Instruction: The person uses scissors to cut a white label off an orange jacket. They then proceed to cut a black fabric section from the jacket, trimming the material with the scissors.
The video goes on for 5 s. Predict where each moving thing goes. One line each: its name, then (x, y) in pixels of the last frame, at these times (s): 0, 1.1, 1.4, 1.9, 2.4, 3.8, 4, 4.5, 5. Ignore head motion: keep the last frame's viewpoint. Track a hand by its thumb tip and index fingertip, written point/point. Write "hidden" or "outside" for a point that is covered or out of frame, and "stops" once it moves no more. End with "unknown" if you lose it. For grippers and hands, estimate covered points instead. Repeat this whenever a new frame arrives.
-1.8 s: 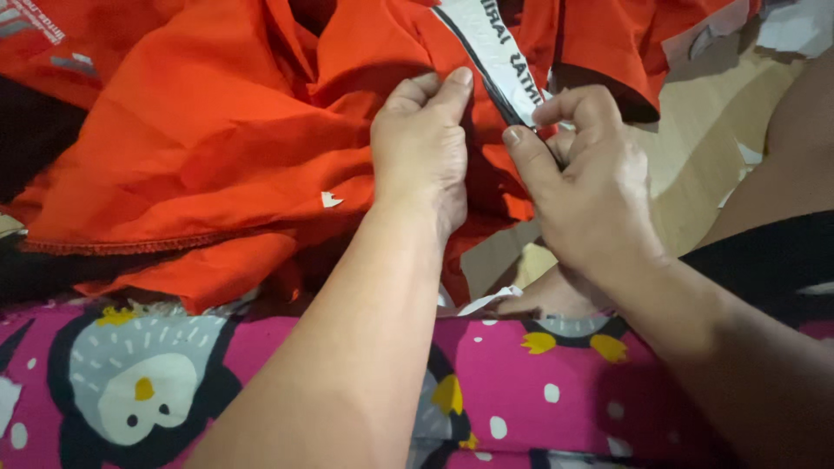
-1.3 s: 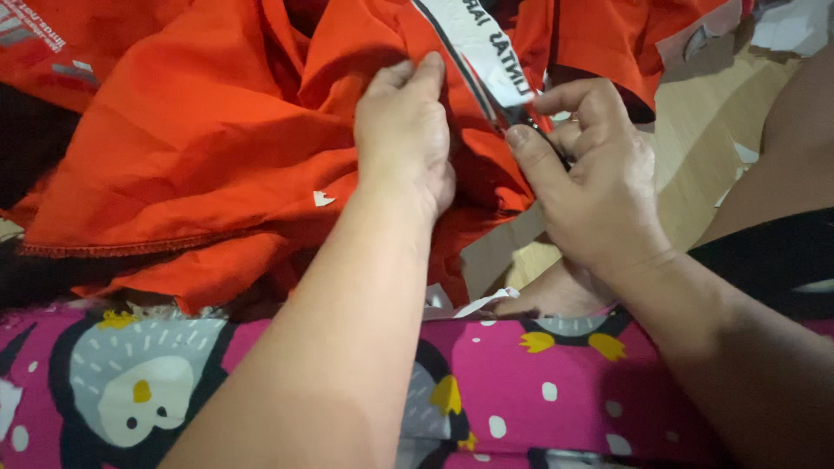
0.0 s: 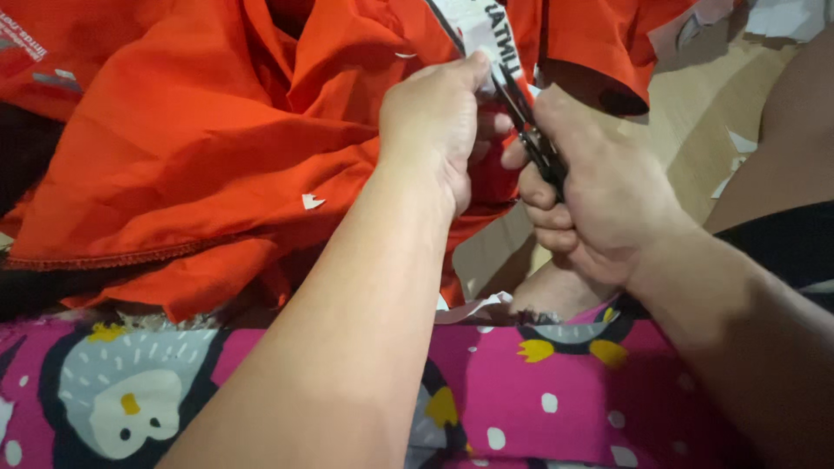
black thread-snip scissors: (529, 130) (549, 119) (558, 114) (545, 125) (545, 127) (561, 118) (561, 120) (566, 110) (564, 111)
left hand: (484, 58)/(491, 75) (505, 71)/(480, 101) (505, 61)/(509, 59) (519, 86)/(503, 37) (529, 91)/(515, 47) (536, 101)/(528, 51) (531, 102)/(522, 52) (538, 96)/(545, 48) (538, 106)/(546, 48)
right hand: (546, 95)/(512, 149) (564, 73)/(532, 142) (569, 61)/(539, 141) (562, 84)/(527, 153) (560, 83)/(532, 150) (574, 72)/(542, 144) (573, 72)/(540, 146) (592, 73)/(542, 140) (584, 79)/(547, 143)

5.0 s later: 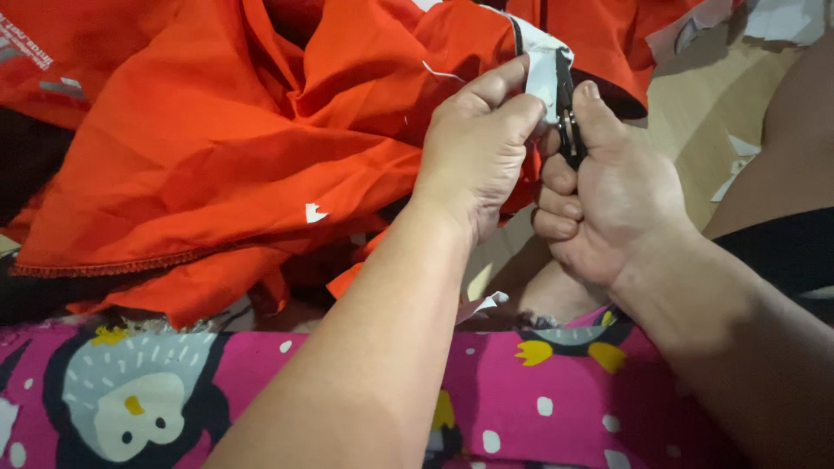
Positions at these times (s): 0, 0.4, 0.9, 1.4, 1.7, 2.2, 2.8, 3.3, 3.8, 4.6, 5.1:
black thread-snip scissors: (567, 115) (561, 110) (566, 136) (556, 142) (585, 123) (569, 131) (566, 124) (579, 125) (580, 125) (563, 107) (560, 105)
white scrap of label backing: hidden (523, 93) (491, 120) (484, 134) (488, 116) (487, 108) (492, 111) (494, 108) (499, 111) (504, 101) (503, 125)
left hand: (541, 110)/(548, 52) (525, 88)/(526, 92) (518, 104)/(507, 106) (520, 129)/(509, 118) (517, 121)/(520, 97) (519, 116)/(504, 74) (531, 119)/(529, 94) (534, 114)/(530, 85) (538, 122)/(531, 94) (546, 118)/(539, 92) (540, 142)/(547, 96)
right hand: (587, 83)/(550, 147) (572, 77)/(559, 143) (564, 104)/(560, 173) (556, 109)/(556, 181) (580, 87)/(576, 167) (571, 96)/(567, 178) (570, 80)/(560, 168) (577, 88)/(579, 170) (575, 83)/(572, 165) (557, 71)/(565, 156) (559, 77)/(569, 145)

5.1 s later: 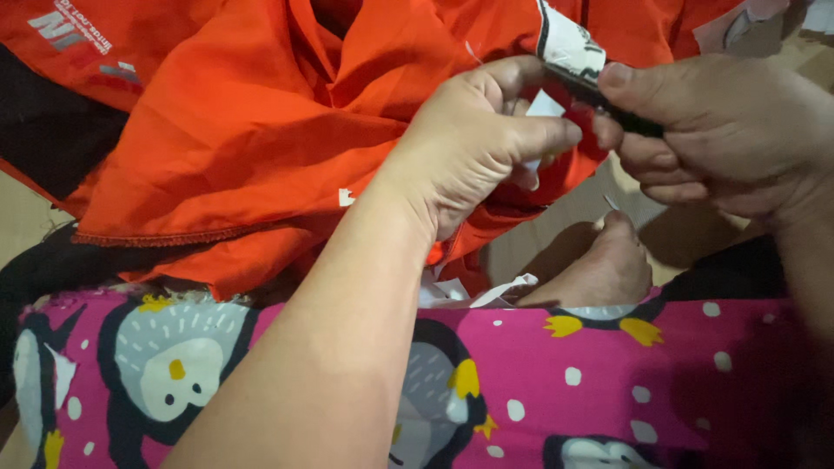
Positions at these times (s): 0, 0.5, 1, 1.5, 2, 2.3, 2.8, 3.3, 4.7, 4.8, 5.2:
orange jacket: (319, 132) (328, 132) (334, 119) (343, 121) (344, 117) (346, 124) (349, 139) (347, 145) (334, 140) (328, 138) (309, 135)
black thread-snip scissors: (599, 99) (644, 49) (623, 59) (602, 86) (637, 61) (624, 92) (583, 116) (573, 144) (556, 122) (560, 125) (513, 170)
white scrap of label backing: (542, 117) (527, 160) hidden hidden hidden hidden hidden hidden hidden hidden hidden
left hand: (580, 135)/(589, 89) (534, 118)/(536, 124) (532, 41)/(482, 79) (501, 48)/(498, 77) (543, 20)/(526, 30) (547, 70)/(522, 69) (522, 136)/(527, 136) (541, 166)/(531, 154) (506, 112)/(507, 116) (480, 96)/(478, 90) (430, 118)/(432, 113)
right hand: (600, 71)/(606, 140) (584, 75)/(630, 75) (573, 109)/(599, 100) (555, 119)/(589, 115) (614, 72)/(620, 95) (582, 102)/(587, 104) (539, 135)/(553, 155) (528, 153)/(536, 164) (526, 131)/(529, 155) (527, 132)/(531, 146) (498, 177)/(501, 170)

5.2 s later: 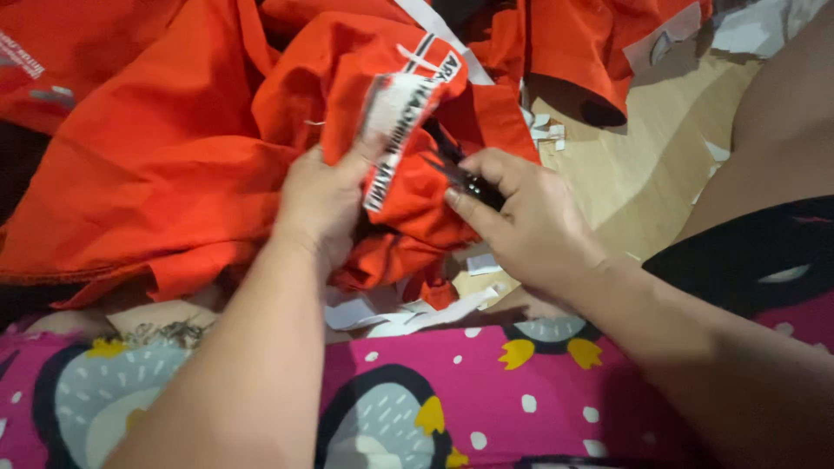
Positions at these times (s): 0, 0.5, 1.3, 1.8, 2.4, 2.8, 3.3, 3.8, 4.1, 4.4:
orange jacket: (261, 156) (272, 153) (275, 162) (277, 163) (275, 164) (268, 161) (258, 169) (256, 170) (251, 166) (246, 169)
black thread-snip scissors: (469, 182) (489, 159) (502, 129) (512, 111) (491, 137) (497, 105) (496, 90) (529, 103) (536, 121) (533, 125)
left hand: (385, 134)/(387, 128) (457, 177)/(453, 153) (475, 166)/(472, 151) (472, 168)/(474, 157) (444, 145)/(445, 141) (453, 165)/(455, 166) (440, 150)/(448, 172) (444, 109)/(457, 115) (429, 94)/(442, 98) (423, 85)/(431, 85)
right hand: (455, 190)/(458, 183) (465, 167)/(458, 166) (477, 144)/(475, 156) (481, 129)/(481, 130) (464, 148)/(472, 159) (467, 125)/(481, 138) (456, 114)/(467, 122) (528, 79)/(505, 108) (537, 83)/(503, 141) (528, 86)/(516, 151)

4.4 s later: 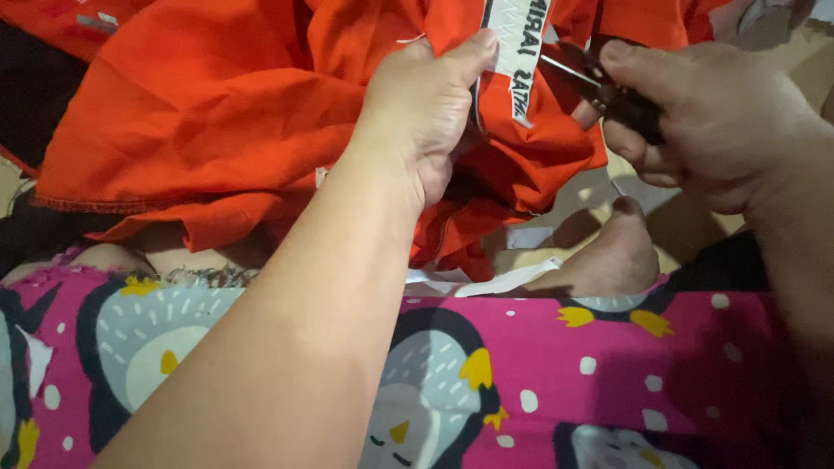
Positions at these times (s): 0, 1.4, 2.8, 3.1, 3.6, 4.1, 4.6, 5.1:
black thread-snip scissors: (605, 91) (601, 96) (598, 101) (599, 95) (595, 99) (602, 94) (574, 73) (590, 99)
left hand: (495, 36)/(502, 38) (511, 62)/(504, 50) (495, 52)/(497, 50) (499, 54)/(495, 51) (519, 84)/(509, 59) (514, 80)/(511, 62) (507, 75)/(497, 54) (522, 82)/(502, 68)
right hand: (606, 47)/(581, 119) (601, 48)/(577, 119) (595, 54)/(575, 134) (600, 50)/(570, 135) (595, 46)/(571, 139) (603, 54)/(571, 136) (573, 73)/(589, 56) (586, 52)/(566, 125)

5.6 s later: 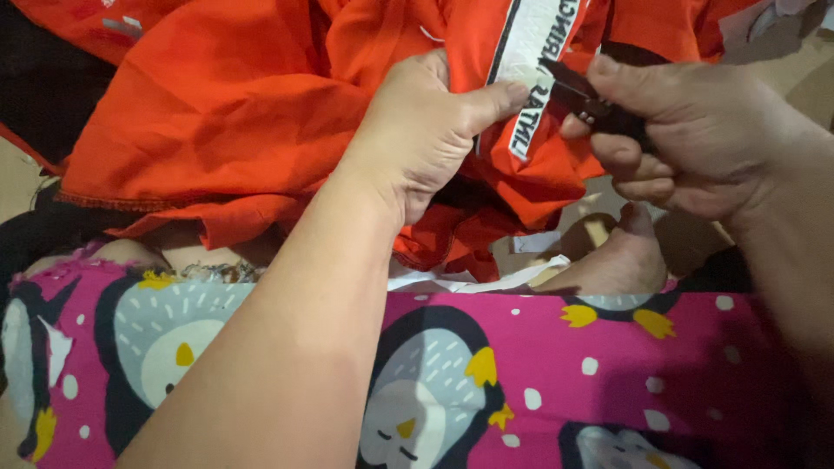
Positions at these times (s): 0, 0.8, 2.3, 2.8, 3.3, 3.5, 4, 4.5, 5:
black thread-snip scissors: (594, 104) (603, 109) (554, 65) (592, 105) (593, 103) (594, 107) (586, 109) (584, 67) (577, 74)
left hand: (529, 89)/(525, 71) (554, 98)/(551, 80) (502, 54)/(508, 52) (514, 69)/(522, 69) (538, 87)/(534, 77) (535, 85)/(537, 78) (535, 95)/(538, 98) (536, 67)/(535, 49) (545, 64)/(521, 68)
right hand: (596, 58)/(575, 131) (605, 62)/(580, 147) (563, 60)/(601, 103) (585, 65)/(577, 128) (587, 63)/(578, 129) (583, 73)/(583, 118) (576, 78)/(580, 125) (588, 76)/(603, 106) (587, 70)/(605, 86)

